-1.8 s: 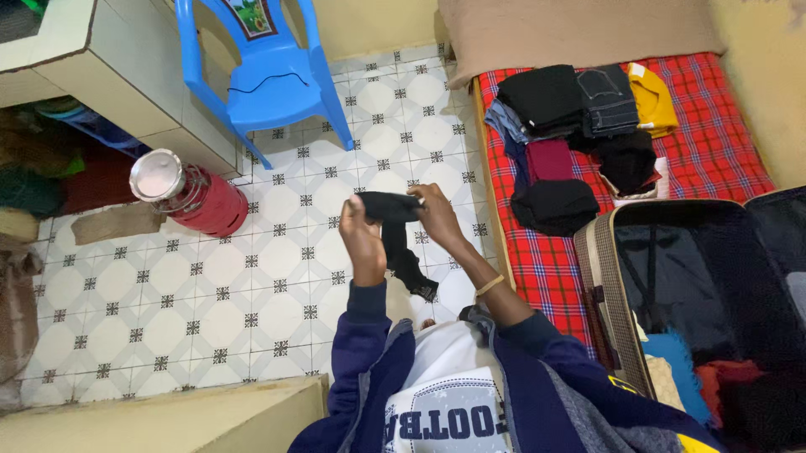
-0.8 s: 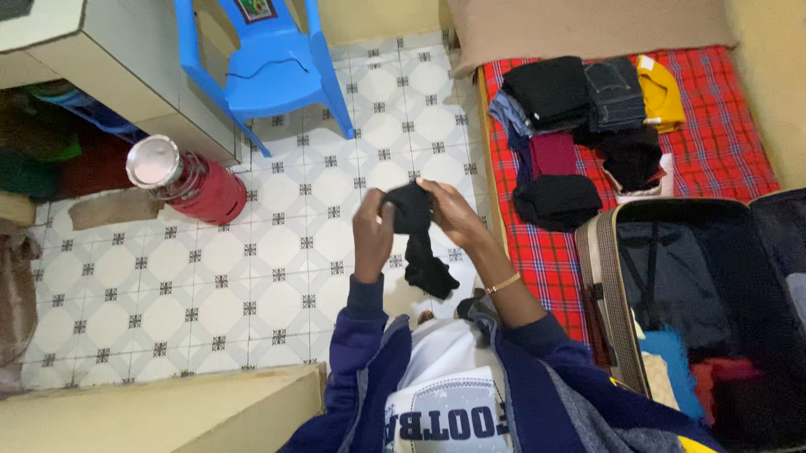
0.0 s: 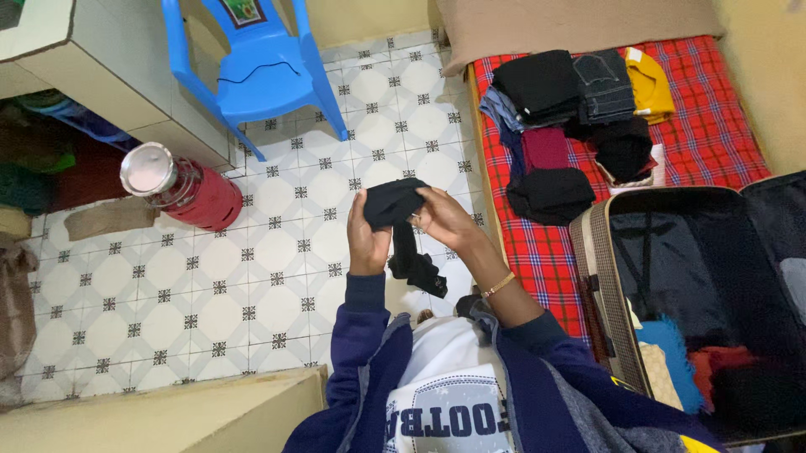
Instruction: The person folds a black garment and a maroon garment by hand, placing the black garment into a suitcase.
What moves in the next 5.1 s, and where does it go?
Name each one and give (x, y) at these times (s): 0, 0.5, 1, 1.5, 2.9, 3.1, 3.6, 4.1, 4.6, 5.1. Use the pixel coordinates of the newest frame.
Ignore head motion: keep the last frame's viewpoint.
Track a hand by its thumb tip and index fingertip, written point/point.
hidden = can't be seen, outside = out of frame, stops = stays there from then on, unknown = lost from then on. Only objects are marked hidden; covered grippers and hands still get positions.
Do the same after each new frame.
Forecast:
black printed top: (399, 220) (405, 233) (395, 226) (397, 195) (413, 211) (392, 214) (386, 213) (422, 210) (407, 213) (388, 219)
left hand: (361, 193)/(370, 188) (393, 206)/(380, 183) (363, 195)/(369, 173) (365, 183)/(376, 157) (387, 195)/(380, 180) (343, 187)/(349, 174) (321, 185)/(312, 175) (397, 205)/(384, 208) (344, 184)/(362, 178) (343, 176)/(357, 168)
right hand: (416, 192)/(404, 190) (400, 211)/(392, 195) (415, 201)/(410, 182) (395, 219)/(394, 194) (423, 152)/(413, 156) (410, 181)/(406, 162) (422, 171)/(411, 177) (439, 140)/(421, 148) (448, 155)/(447, 172) (406, 211)/(410, 191)

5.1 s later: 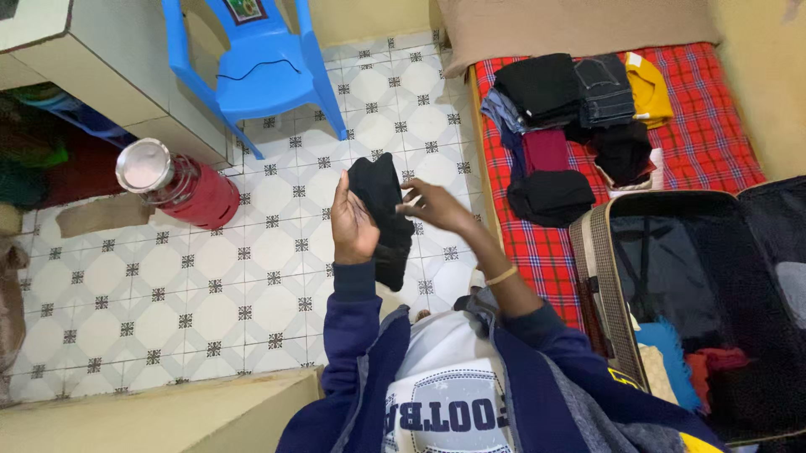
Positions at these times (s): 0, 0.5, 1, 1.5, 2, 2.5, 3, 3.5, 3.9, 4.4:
black printed top: (384, 216) (377, 226) (411, 227) (409, 202) (398, 210) (396, 231) (416, 216) (424, 227) (420, 245) (400, 209)
left hand: (341, 173)/(354, 166) (322, 191)/(317, 221) (393, 195)/(372, 190) (369, 198)/(373, 192) (355, 188)/(368, 179) (357, 193)/(366, 187) (382, 186)/(374, 197) (395, 195)/(401, 194) (404, 187)/(408, 188) (354, 188)/(366, 184)
right hand: (402, 210)/(406, 191) (417, 177)/(408, 186) (416, 162)/(404, 178) (447, 153)/(422, 160) (426, 169)/(423, 173) (413, 198)/(409, 185) (427, 170)/(415, 174) (430, 168)/(419, 173) (407, 199)/(403, 174) (431, 182)/(420, 178)

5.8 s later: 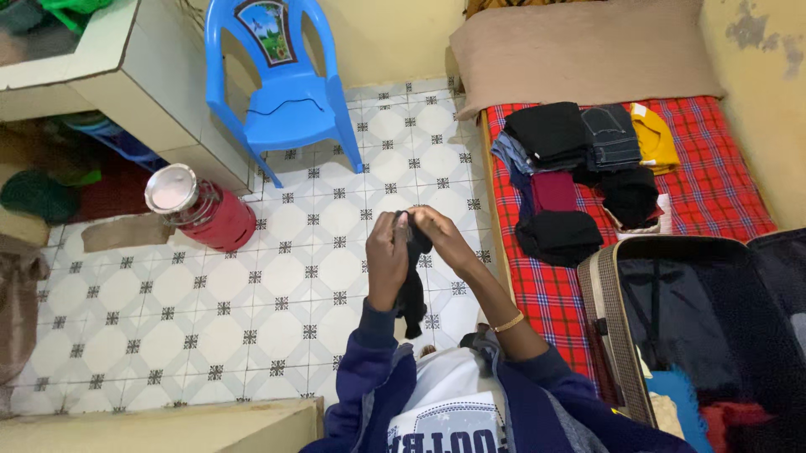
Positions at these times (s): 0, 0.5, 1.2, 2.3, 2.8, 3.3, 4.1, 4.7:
black printed top: (412, 271) (402, 240) (433, 254) (406, 261) (408, 245) (428, 257) (407, 261) (420, 256)
left hand: (402, 217)/(404, 228) (351, 211)/(360, 223) (427, 238)/(403, 246) (387, 216)/(394, 218) (361, 218)/(383, 215) (417, 231)/(408, 238) (391, 219)/(397, 229) (395, 220)/(390, 227)
right hand: (418, 214)/(405, 218) (434, 215)/(422, 211) (441, 200)/(432, 213) (407, 220)/(404, 210) (434, 206)/(426, 207) (438, 204)/(431, 214) (417, 228)/(416, 215) (435, 212)/(426, 216)

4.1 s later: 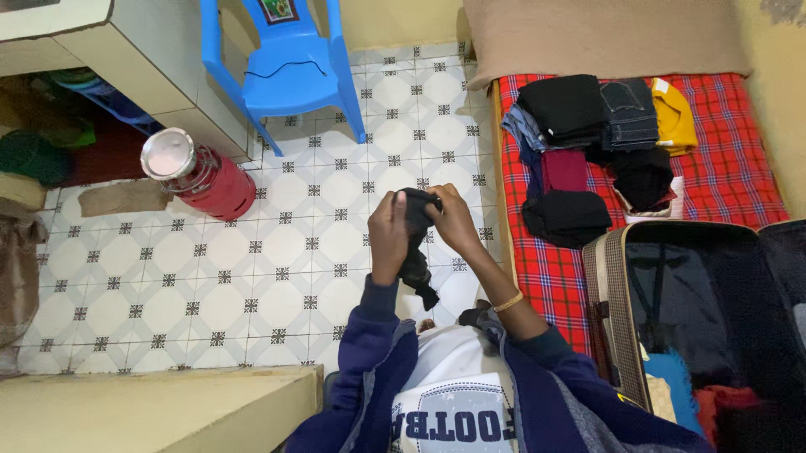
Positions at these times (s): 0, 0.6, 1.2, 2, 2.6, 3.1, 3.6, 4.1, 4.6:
black printed top: (416, 239) (429, 235) (430, 244) (411, 224) (424, 232) (416, 227) (413, 182) (414, 219) (399, 206)
left hand: (401, 196)/(406, 207) (405, 197)/(399, 203) (406, 194)/(413, 202) (369, 192)/(387, 187) (418, 220)/(401, 180) (393, 190)/(407, 179) (361, 198)/(343, 159) (368, 197)/(377, 202) (297, 199)/(348, 162)
right hand: (427, 205)/(426, 191) (446, 189)/(436, 193) (427, 195)/(426, 198) (447, 183)/(435, 185) (448, 180)/(424, 191) (427, 200)/(419, 185) (444, 181)/(429, 183) (426, 220)/(422, 187) (465, 188)/(451, 179)

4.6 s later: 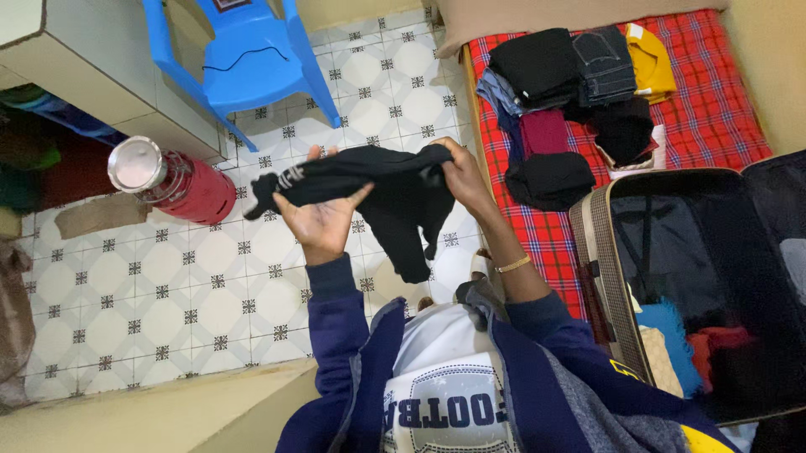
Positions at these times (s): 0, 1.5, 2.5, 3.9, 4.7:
black printed top: (375, 189) (346, 208) (411, 204) (368, 203) (420, 183)
left hand: (266, 194)/(315, 148) (231, 222)/(263, 181) (389, 181)/(369, 181) (323, 183)/(330, 172) (322, 220)/(329, 219)
right hand: (444, 163)/(428, 154) (394, 216)/(380, 165) (382, 167)/(378, 158) (336, 161)/(337, 155) (460, 75)/(461, 94)

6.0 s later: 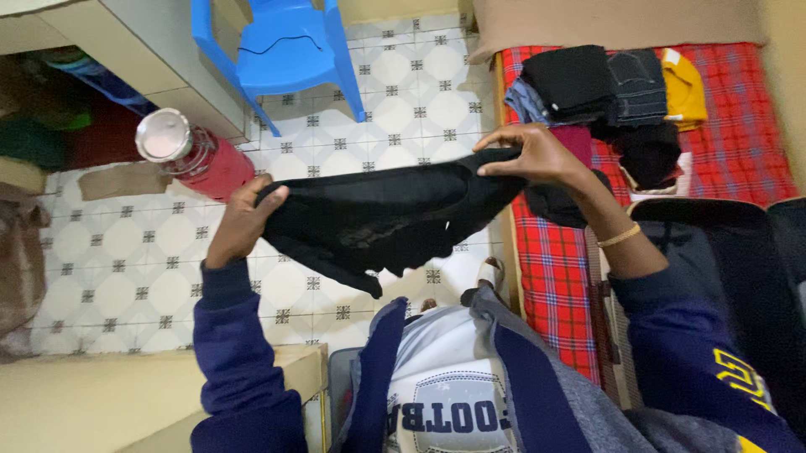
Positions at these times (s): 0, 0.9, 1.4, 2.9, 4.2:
black printed top: (384, 214) (423, 190) (429, 232) (434, 194) (440, 211)
left hand: (285, 189)/(274, 202) (332, 165)/(348, 169) (395, 169)/(408, 176) (389, 191)/(383, 177) (405, 185)/(397, 177)
right hand: (486, 174)/(482, 152) (487, 110)/(487, 126) (402, 192)/(404, 181) (453, 136)/(454, 128) (428, 155)/(443, 169)

